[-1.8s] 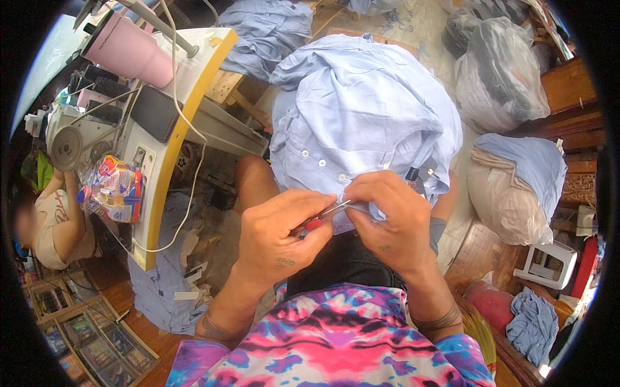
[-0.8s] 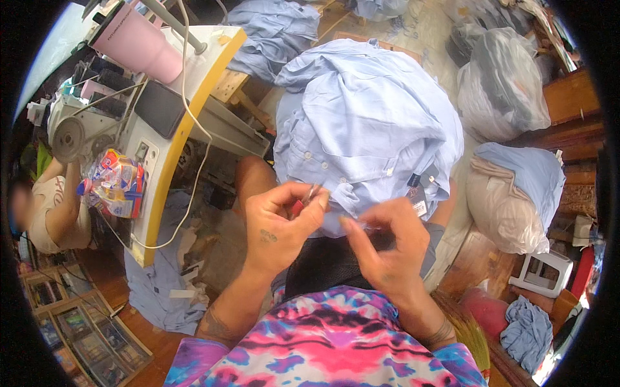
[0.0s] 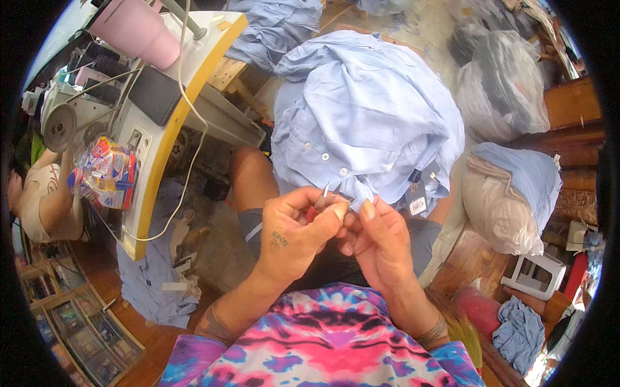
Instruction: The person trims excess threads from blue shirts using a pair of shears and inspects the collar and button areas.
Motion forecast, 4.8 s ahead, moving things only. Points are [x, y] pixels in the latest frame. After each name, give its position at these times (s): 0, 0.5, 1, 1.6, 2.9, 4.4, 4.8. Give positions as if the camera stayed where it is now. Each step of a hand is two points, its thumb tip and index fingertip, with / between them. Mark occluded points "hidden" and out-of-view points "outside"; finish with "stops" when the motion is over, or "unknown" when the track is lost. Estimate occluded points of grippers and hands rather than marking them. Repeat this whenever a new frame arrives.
red-handled thread snips: [319, 203] [321, 227] [322, 232] [313, 230] [310, 223] [311, 212] [307, 207]
left hand: [336, 209]/[339, 205] [329, 231]/[331, 198] [334, 241]/[328, 208] [329, 235]/[325, 205] [318, 217]/[321, 199] [331, 210]/[332, 200] [330, 208]/[332, 207]
right hand: [370, 204]/[353, 205] [364, 194]/[355, 199] [351, 196]/[346, 202] [347, 199]/[339, 197] [342, 214]/[338, 197] [357, 192]/[347, 203] [357, 194]/[352, 208]

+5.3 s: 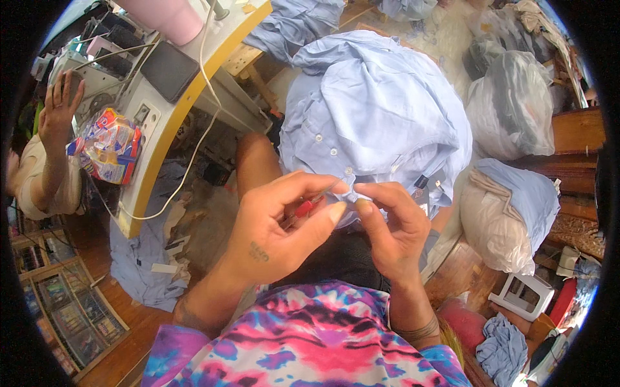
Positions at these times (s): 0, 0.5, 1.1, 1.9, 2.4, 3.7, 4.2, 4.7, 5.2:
red-handled thread snips: [306, 208] [317, 197] [338, 197] [320, 208] [324, 220] [319, 211] [324, 211] [318, 212] [293, 190]
left hand: [332, 212]/[337, 197] [350, 204]/[345, 177] [365, 205]/[366, 192] [343, 211]/[350, 191] [332, 217]/[344, 198] [329, 211]/[335, 193] [330, 219]/[338, 193] [331, 217]/[335, 194] [315, 194]/[315, 177]
right hand: [357, 206]/[359, 189] [373, 202]/[368, 189] [382, 210]/[390, 190] [355, 219]/[359, 200] [356, 215]/[365, 206] [358, 205]/[359, 190] [357, 201]/[361, 185] [352, 203]/[354, 188] [360, 196]/[359, 182]

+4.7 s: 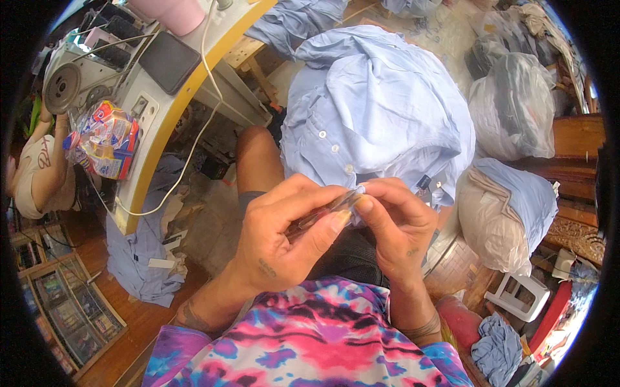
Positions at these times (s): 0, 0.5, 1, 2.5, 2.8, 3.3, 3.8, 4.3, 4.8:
red-handled thread snips: [325, 212] [299, 188] [322, 193] [333, 198] [330, 196] [330, 191] [314, 183] [319, 188] [319, 185]
left hand: [338, 217]/[342, 193] [323, 193]/[322, 175] [354, 192]/[350, 184] [351, 209]/[348, 188] [347, 203]/[345, 193] [344, 196]/[341, 198] [351, 191]/[347, 175] [349, 186]/[349, 181] [346, 187]/[345, 182]
right hand: [358, 202]/[361, 187] [366, 195]/[366, 181] [363, 204]/[360, 192] [371, 191]/[362, 179] [364, 191]/[360, 178] [360, 193]/[361, 179] [372, 187]/[360, 182] [375, 188]/[366, 182] [361, 199]/[360, 185]

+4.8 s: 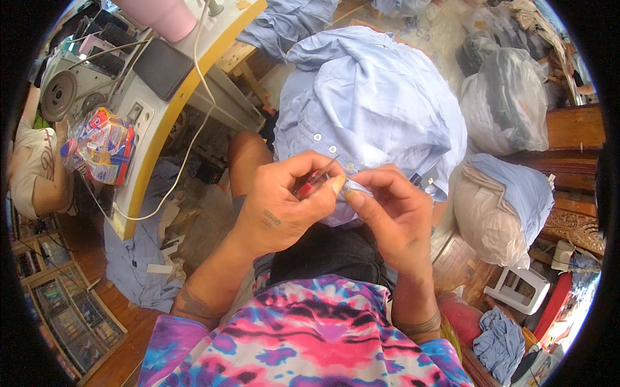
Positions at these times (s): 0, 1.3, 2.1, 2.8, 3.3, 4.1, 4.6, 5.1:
red-handled thread snips: [311, 185] [310, 203] [315, 197] [322, 196] [314, 198] [308, 177] [312, 162] [323, 199]
left hand: [337, 185]/[337, 181] [337, 196]/[340, 175] [331, 194]/[332, 187] [337, 205]/[336, 173] [332, 205]/[335, 178] [336, 180]/[334, 167] [342, 166]/[348, 172] [339, 211]/[337, 176]
right hand: [352, 197]/[351, 183] [367, 191]/[359, 181] [351, 202]/[348, 193] [358, 187]/[351, 179] [352, 190]/[354, 178] [348, 190]/[348, 181] [360, 189]/[354, 179] [354, 188]/[359, 174]

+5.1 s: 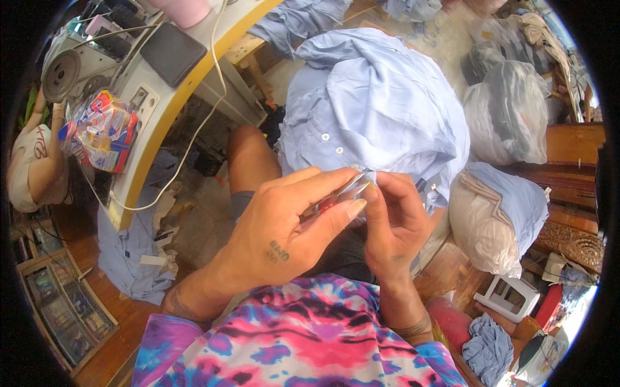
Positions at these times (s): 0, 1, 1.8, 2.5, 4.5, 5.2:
red-handled thread snips: [335, 198] [319, 195] [323, 169] [325, 172] [324, 186] [334, 129]
left hand: [351, 212]/[349, 176] [337, 198]/[337, 180] [357, 173]/[355, 162] [350, 180]/[355, 163] [347, 187]/[349, 165] [357, 134]/[355, 155]
right hand: [365, 189]/[370, 176] [357, 189]/[364, 177] [366, 188]/[364, 176] [384, 180]/[376, 169] [367, 187]/[371, 173] [368, 182]/[386, 170]

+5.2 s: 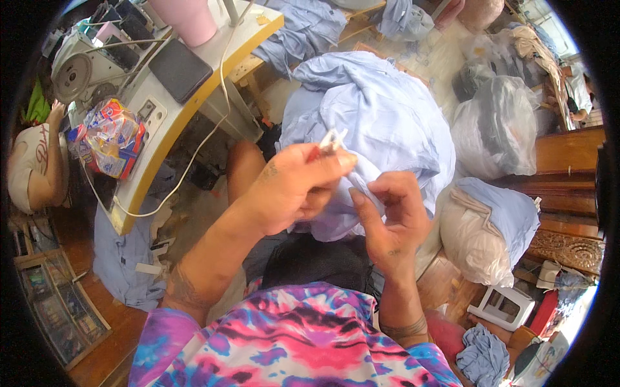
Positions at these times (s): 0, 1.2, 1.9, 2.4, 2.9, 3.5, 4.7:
red-handled thread snips: [325, 149] [255, 204] [340, 216] [355, 221] [371, 195] [379, 234] [380, 227]
light blue button-up shirt: [364, 141] [374, 139] [385, 148] [392, 152] [399, 155] [391, 153] [386, 151]
left hand: [345, 153]/[343, 171] [274, 191]/[272, 183] [364, 221]/[369, 197] [385, 227]/[385, 215] [399, 210]/[393, 210] [383, 248]/[393, 218] [383, 241]/[393, 211]
right hand: [355, 196]/[371, 185] [370, 184]/[364, 159] [399, 210]/[408, 197] [397, 228]/[402, 219] [410, 229]/[398, 219] [415, 220]/[397, 218] [414, 214]/[396, 217]

